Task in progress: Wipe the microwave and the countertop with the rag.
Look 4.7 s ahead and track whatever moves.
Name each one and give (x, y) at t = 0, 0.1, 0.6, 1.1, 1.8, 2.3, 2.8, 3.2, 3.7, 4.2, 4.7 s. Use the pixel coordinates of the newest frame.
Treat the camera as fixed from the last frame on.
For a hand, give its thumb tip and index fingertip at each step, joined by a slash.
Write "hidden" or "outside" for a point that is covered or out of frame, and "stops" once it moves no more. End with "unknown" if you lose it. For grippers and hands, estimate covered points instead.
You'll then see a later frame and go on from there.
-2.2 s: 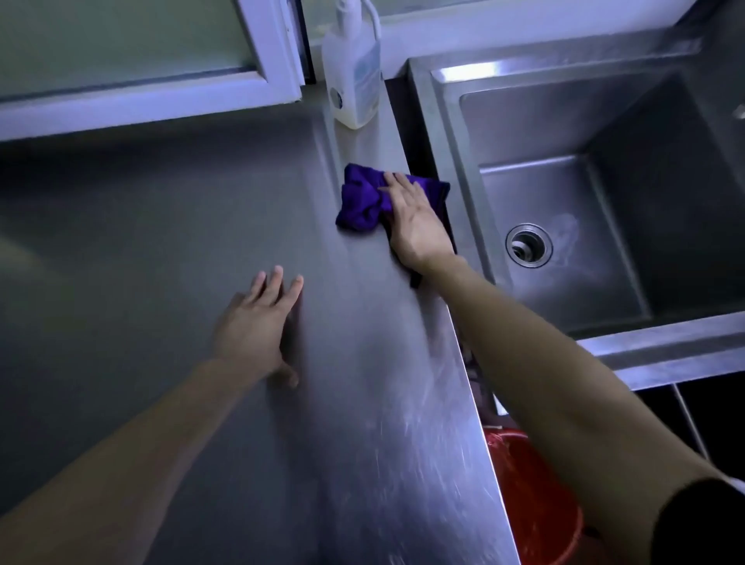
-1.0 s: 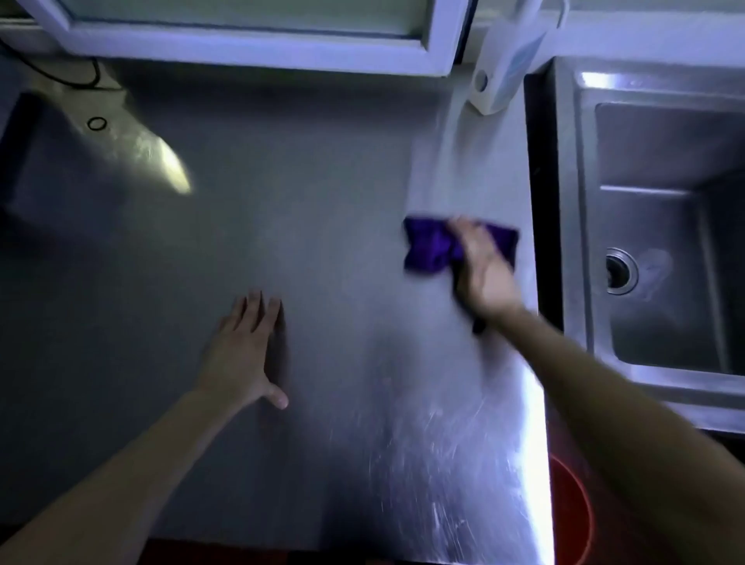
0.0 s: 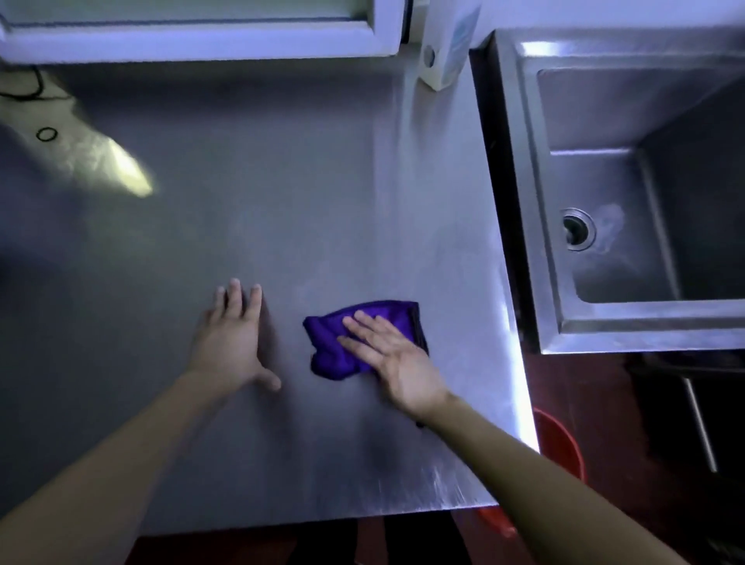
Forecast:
purple rag: (363, 338) (435, 288) (451, 376) (473, 260) (274, 464) (382, 269) (300, 235) (252, 359) (378, 403) (152, 415) (264, 199)
left hand: (289, 391)/(250, 280) (292, 389)/(262, 280) (336, 418)/(349, 302) (337, 417)/(352, 300) (196, 486)/(214, 365) (192, 490)/(197, 357) (194, 489)/(193, 355) (188, 491)/(191, 356) (139, 494)/(132, 394) (11, 487)/(24, 354) (28, 470)/(65, 332)
right hand: (374, 356)/(341, 332) (445, 309)/(419, 275) (466, 402)/(436, 364) (480, 284)/(460, 255) (257, 496)/(254, 448) (366, 281)/(369, 250) (307, 249)/(284, 230) (245, 371)/(232, 352) (357, 418)/(368, 384) (168, 431)/(136, 404) (261, 219)/(260, 183)

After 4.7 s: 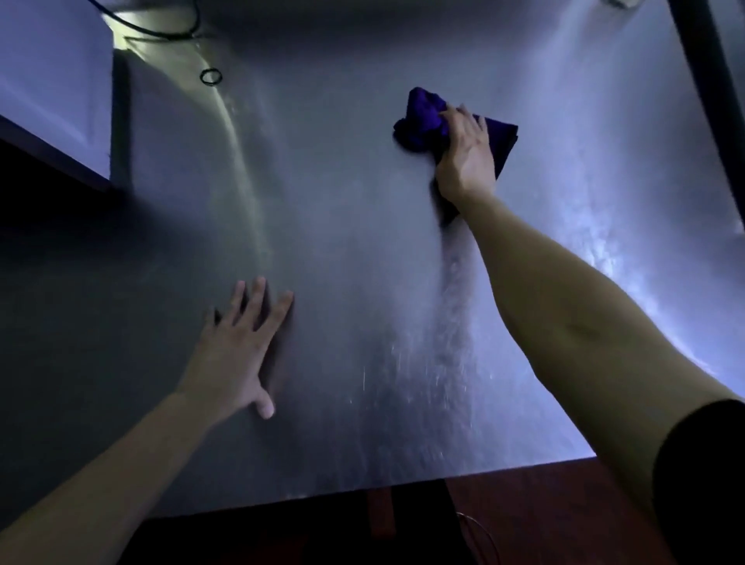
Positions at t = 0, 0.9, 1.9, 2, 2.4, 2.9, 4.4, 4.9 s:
purple rag: (454, 137) (297, 301) (209, 118) (178, 189) (423, 189) (152, 284) (307, 263) (149, 342)
left hand: (277, 425)/(285, 285) (194, 402)/(173, 268) (197, 385)/(169, 256) (197, 386)/(169, 256) (200, 392)/(176, 262) (40, 471)/(32, 328) (82, 346)/(45, 241) (55, 469)/(29, 344)
right hand: (453, 159)/(445, 121) (313, 315)/(278, 293) (216, 145)/(190, 117) (194, 209)/(158, 190) (407, 209)/(412, 181) (124, 290)/(149, 272) (304, 286)/(301, 244) (166, 370)/(134, 322)

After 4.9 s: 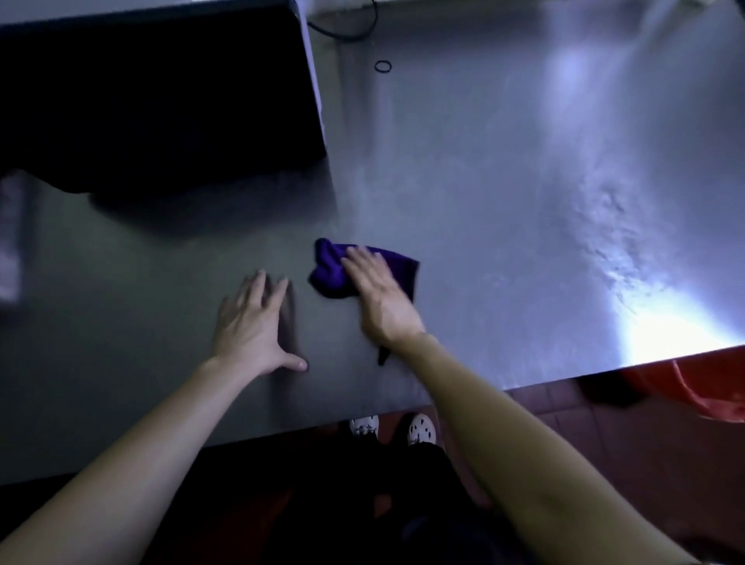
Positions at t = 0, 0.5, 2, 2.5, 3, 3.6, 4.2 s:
purple rag: (364, 274) (392, 320) (237, 253) (433, 243) (143, 397) (368, 376) (609, 350)
left hand: (316, 370)/(283, 272) (334, 380)/(327, 277) (179, 408)/(175, 300) (183, 404)/(176, 298) (76, 462)/(63, 421) (243, 421)/(250, 404) (595, 340)/(553, 313)
right hand: (377, 298)/(353, 257) (390, 354)/(377, 306) (241, 281)/(230, 243) (430, 276)/(431, 232) (161, 436)/(126, 394) (398, 394)/(378, 356) (600, 360)/(597, 338)

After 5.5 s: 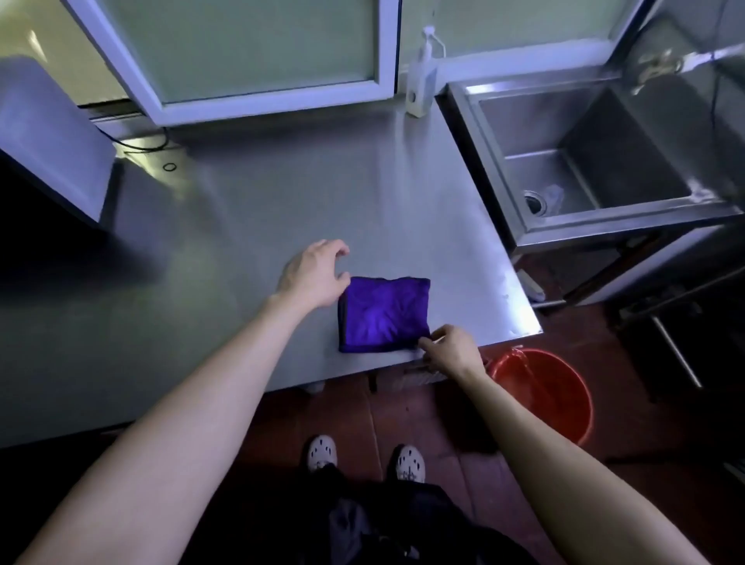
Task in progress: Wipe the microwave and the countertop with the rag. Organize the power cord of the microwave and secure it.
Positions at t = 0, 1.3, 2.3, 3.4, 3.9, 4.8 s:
purple rag: (384, 313) (399, 313) stops
black microwave power cord: (142, 148) (142, 148) (142, 148) (104, 123) outside outside
left hand: (344, 278)/(341, 263) (215, 310)/(208, 307) outside outside outside outside
right hand: (421, 341)/(430, 348) (292, 301)/(297, 297) (143, 150)/(148, 157) (109, 109)/(114, 114) outside (26, 118)/(28, 119)

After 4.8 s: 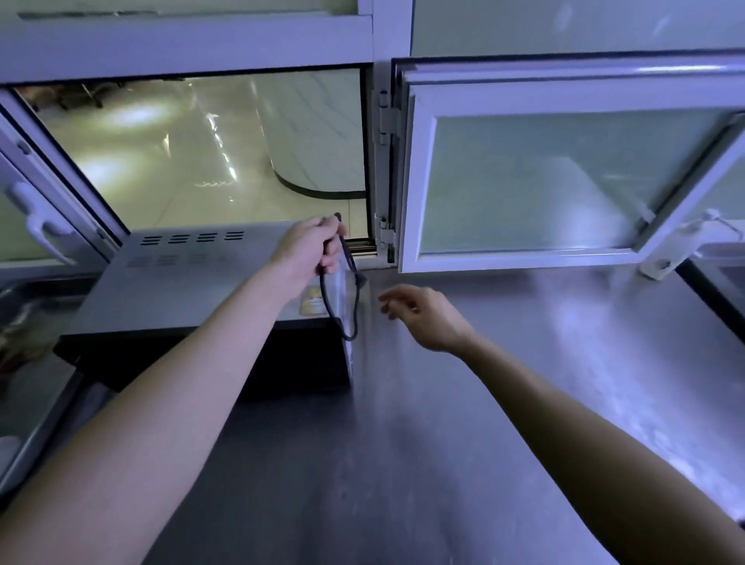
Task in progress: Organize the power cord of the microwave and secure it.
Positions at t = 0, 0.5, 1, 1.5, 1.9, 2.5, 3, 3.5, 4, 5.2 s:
black microwave power cord: (338, 280) (339, 239) (370, 342) (388, 414) (421, 446) (426, 437) (444, 444) (448, 433) (432, 430) (434, 449)
left hand: (333, 223)/(343, 237) (307, 237)/(329, 253) (338, 339)/(324, 371) (366, 435)/(368, 444) (407, 436)/(375, 397) (408, 406)/(408, 418) (428, 394)/(430, 409) (433, 403)/(435, 401) (439, 414)/(428, 414) (393, 390)/(405, 398)
right hand: (391, 302)/(381, 298) (378, 305)/(394, 322) (480, 400)/(485, 412) (485, 478)/(481, 478) (490, 418)/(490, 432) (525, 456)/(528, 450) (535, 455)/(502, 440) (512, 415)/(514, 400) (446, 359)/(453, 384) (437, 387)/(447, 401)

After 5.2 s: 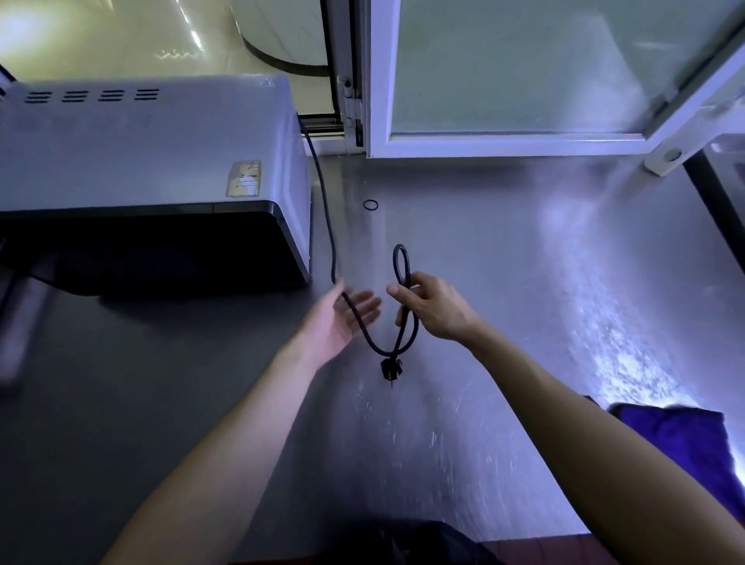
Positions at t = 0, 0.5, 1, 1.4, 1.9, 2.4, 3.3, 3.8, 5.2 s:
black microwave power cord: (384, 344) (386, 314) (372, 310) (381, 325) (380, 303) (370, 306) (365, 260) (382, 259) (349, 245)
left hand: (348, 286)/(361, 294) (348, 235)/(366, 243) (357, 258)/(357, 252) (347, 253)/(348, 242) (365, 260)/(353, 251) (346, 249)/(339, 236) (342, 259)/(347, 245) (358, 234)/(360, 243) (326, 249)/(334, 250)
right hand: (391, 283)/(403, 298) (377, 307)/(399, 316) (371, 326)/(379, 320) (420, 340)/(401, 337) (391, 322)/(399, 333) (424, 331)/(417, 337) (392, 322)/(402, 290) (427, 300)/(420, 283) (383, 258)/(369, 236)

